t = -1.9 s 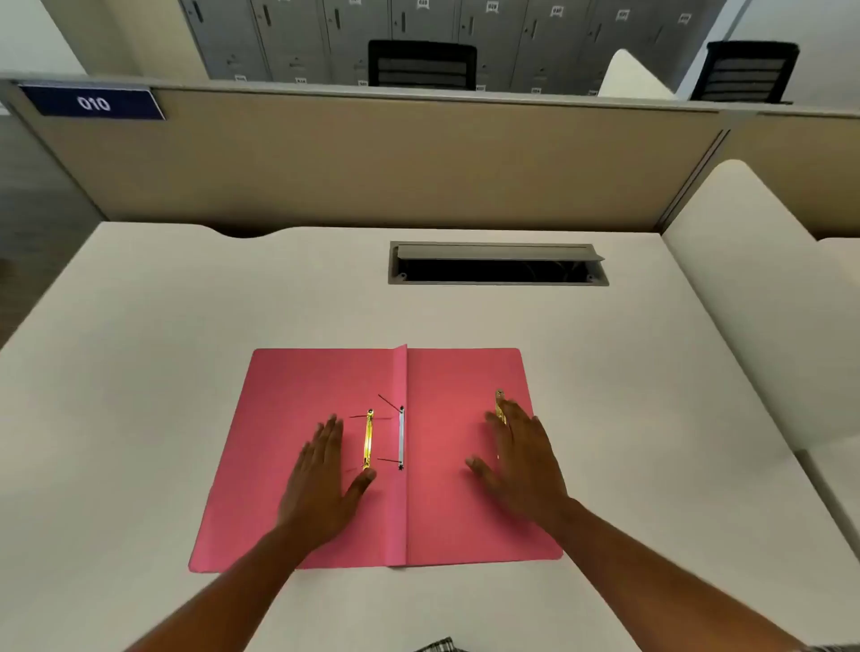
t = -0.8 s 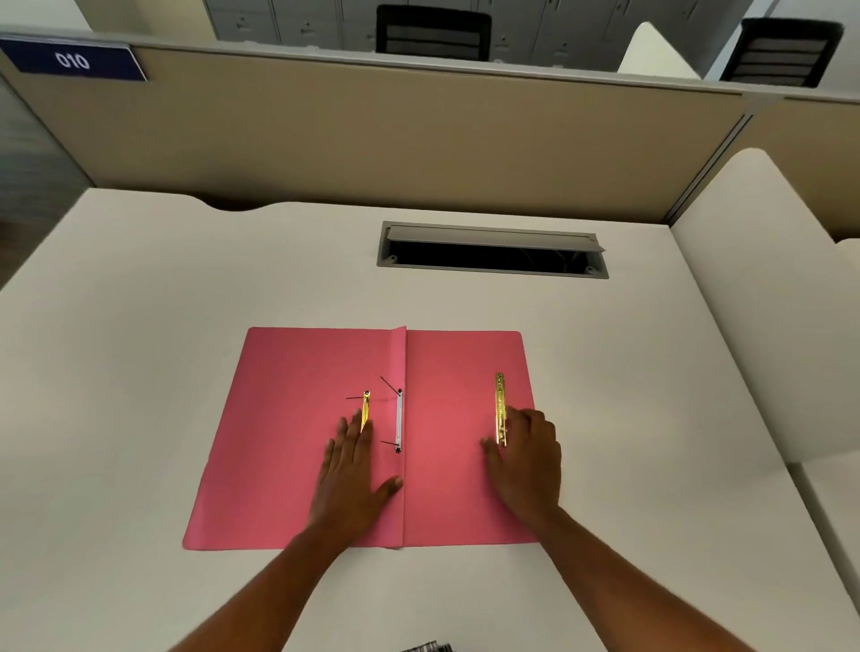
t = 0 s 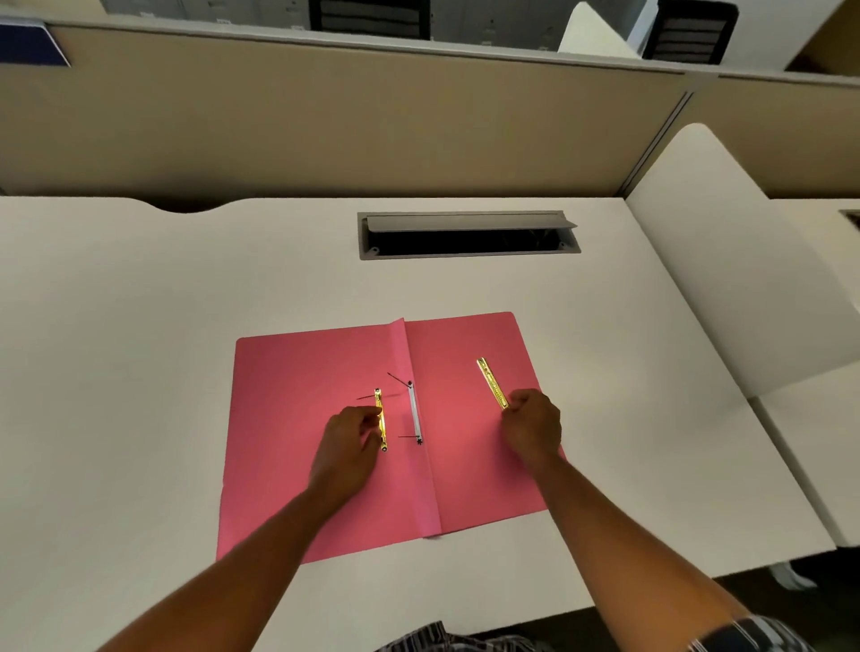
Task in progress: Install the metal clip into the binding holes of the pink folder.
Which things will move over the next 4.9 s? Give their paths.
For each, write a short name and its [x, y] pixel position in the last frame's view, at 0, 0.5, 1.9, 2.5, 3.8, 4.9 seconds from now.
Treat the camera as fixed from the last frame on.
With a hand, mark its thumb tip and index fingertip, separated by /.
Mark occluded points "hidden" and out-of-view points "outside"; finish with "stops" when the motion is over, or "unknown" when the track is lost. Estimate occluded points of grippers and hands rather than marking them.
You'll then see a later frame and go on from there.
gold metal clip bar: [494, 386] [489, 390] [483, 392] [484, 401] [415, 407] [426, 402]
left hand: [371, 432]/[376, 413] [392, 403]/[388, 381] [408, 399]/[410, 387] [420, 411]/[415, 389] [399, 400]/[413, 395] [410, 446]/[425, 430]
right hand: [511, 415]/[508, 402] [493, 410]/[501, 401] [493, 416]/[499, 395] [486, 413]/[484, 406] [420, 413]/[419, 415] [428, 408]/[428, 409]

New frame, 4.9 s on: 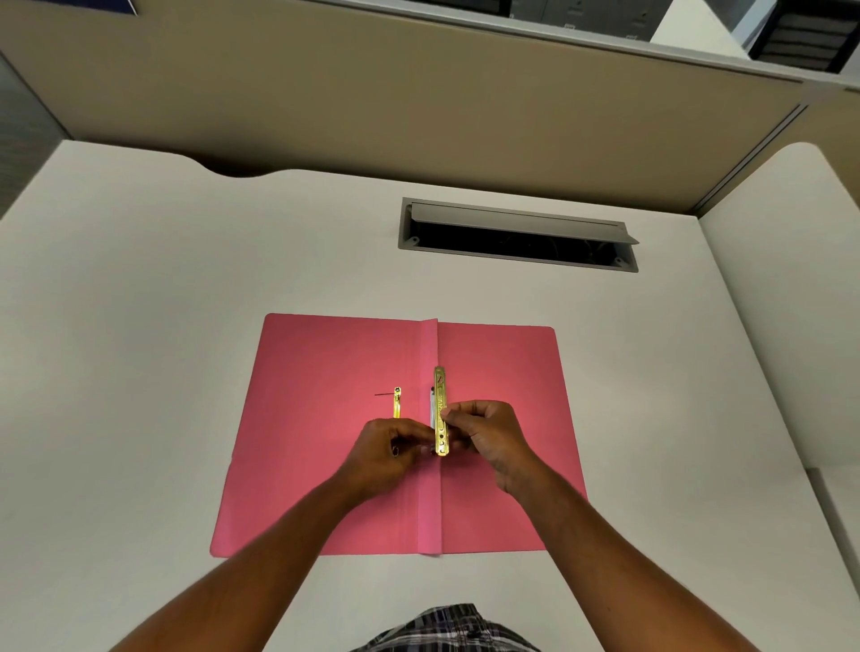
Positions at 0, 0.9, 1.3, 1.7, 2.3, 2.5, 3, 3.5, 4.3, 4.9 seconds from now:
left hand: [418, 451]/[435, 437] [424, 440]/[434, 434] [427, 440]/[442, 435] [426, 444]/[440, 438] [430, 445]/[435, 429] [406, 424]/[418, 400] [424, 435]/[432, 407] [430, 441]/[433, 415] [433, 459]/[436, 419] [430, 458]/[436, 415]
right hand: [442, 415]/[442, 416] [441, 414]/[440, 415] [440, 414]/[439, 415] [438, 415]/[438, 416] [440, 420]/[440, 420] [437, 422]/[438, 422] [437, 427]/[437, 426] [440, 433]/[438, 437] [438, 430]/[444, 423] [445, 386]/[445, 384]

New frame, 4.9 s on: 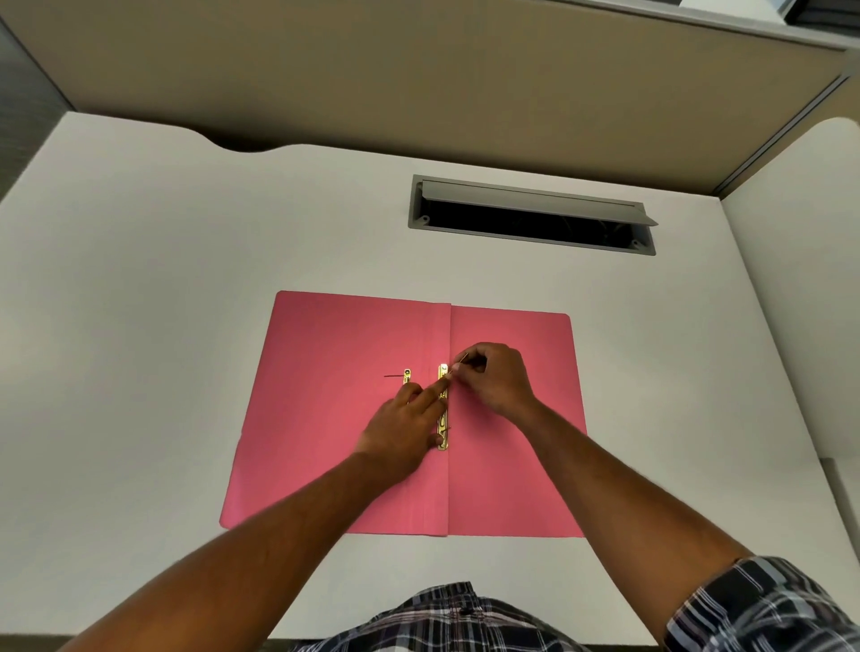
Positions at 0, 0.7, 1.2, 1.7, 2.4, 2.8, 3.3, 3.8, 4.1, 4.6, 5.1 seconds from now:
left hand: [440, 439]/[446, 397] [439, 439]/[445, 396] [435, 440]/[444, 395] [440, 435]/[446, 393] [438, 423]/[444, 399] [442, 425]/[445, 405] [449, 431]/[446, 402] [443, 434]/[444, 403] [444, 435]/[445, 402] [424, 435]/[440, 398] [344, 435]/[338, 393]
right hand: [456, 369]/[456, 366] [441, 364]/[441, 358] [449, 364]/[449, 358] [447, 387]/[454, 402] [445, 454]/[442, 454] [449, 456]/[446, 445] [441, 453]/[439, 450] [441, 459]/[438, 463] [448, 458]/[447, 456] [450, 448]/[455, 440] [448, 428]/[441, 378]

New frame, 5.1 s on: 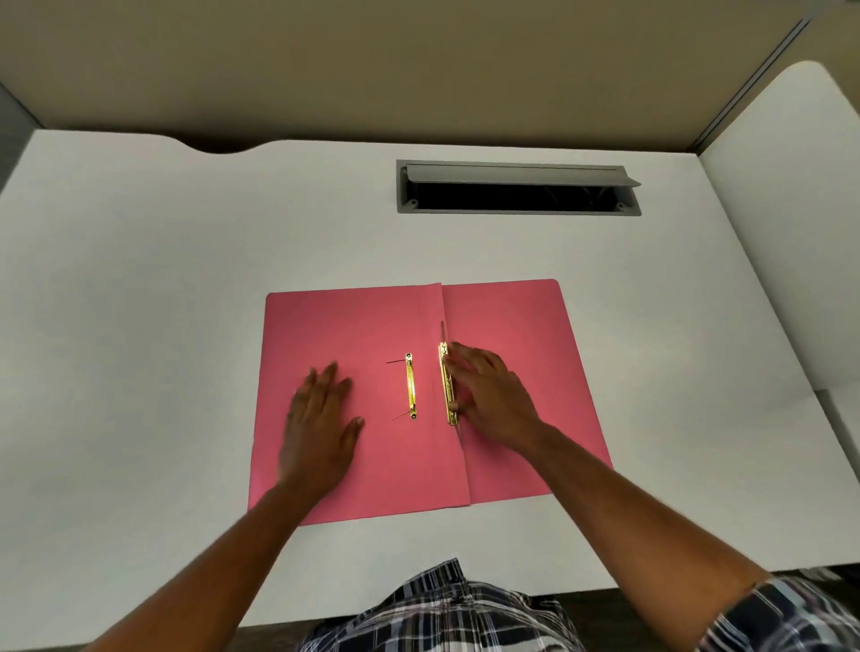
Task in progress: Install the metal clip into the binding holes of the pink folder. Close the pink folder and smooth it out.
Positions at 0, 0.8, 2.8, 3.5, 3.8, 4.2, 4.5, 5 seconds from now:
pink folder: [425, 395] [410, 387] [504, 382] stops
left hand: [357, 420]/[346, 380] [282, 387]/[251, 363] [449, 423]/[437, 371] [469, 446]/[445, 397] [470, 448]/[446, 401] [472, 448]/[448, 401] [468, 448]/[441, 403] [466, 446]/[438, 397]
right hand: [457, 402]/[445, 354] [439, 435]/[436, 346] [567, 405]/[556, 410] [484, 411]/[483, 365] [452, 392]/[445, 350] [435, 342]/[432, 305] [427, 328]/[428, 285] [452, 360]/[463, 324]

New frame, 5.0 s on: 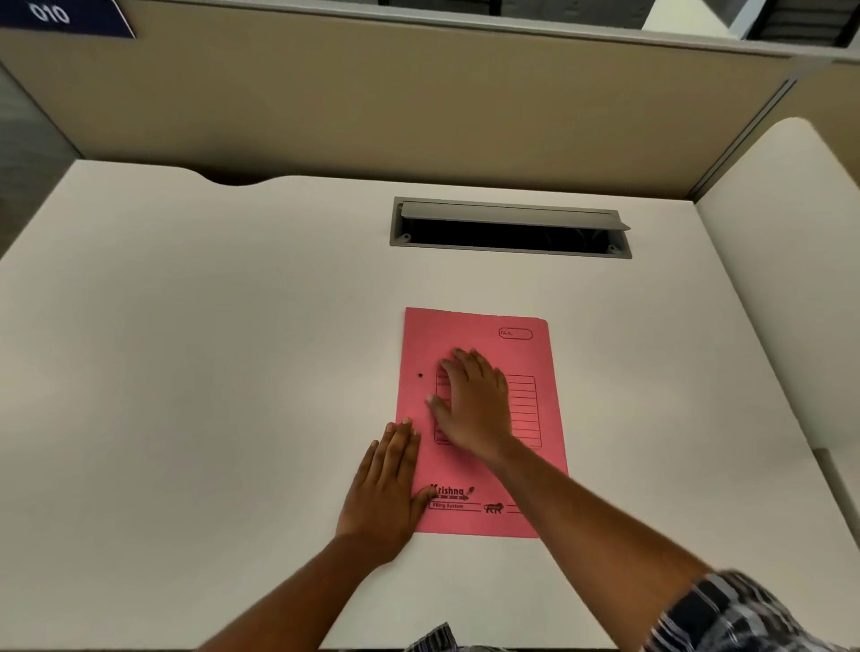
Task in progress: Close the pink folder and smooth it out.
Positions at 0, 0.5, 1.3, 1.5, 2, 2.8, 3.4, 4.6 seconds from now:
pink folder: [478, 419] [477, 422] [474, 425] [473, 415] [439, 390] [329, 296] [322, 254] [326, 242]
left hand: [433, 484]/[410, 430] [416, 445]/[387, 420] [418, 438]/[397, 420] [417, 430]/[399, 412] [374, 402]/[361, 386] [251, 308]/[250, 288] [257, 263]/[254, 241] [277, 265]/[265, 242]
right hand: [429, 394]/[444, 358] [509, 438]/[546, 412] [529, 431]/[563, 403] [528, 419]/[546, 407] [508, 406]/[505, 402] [397, 319]/[389, 309] [378, 264]/[375, 261] [373, 250]/[389, 248]

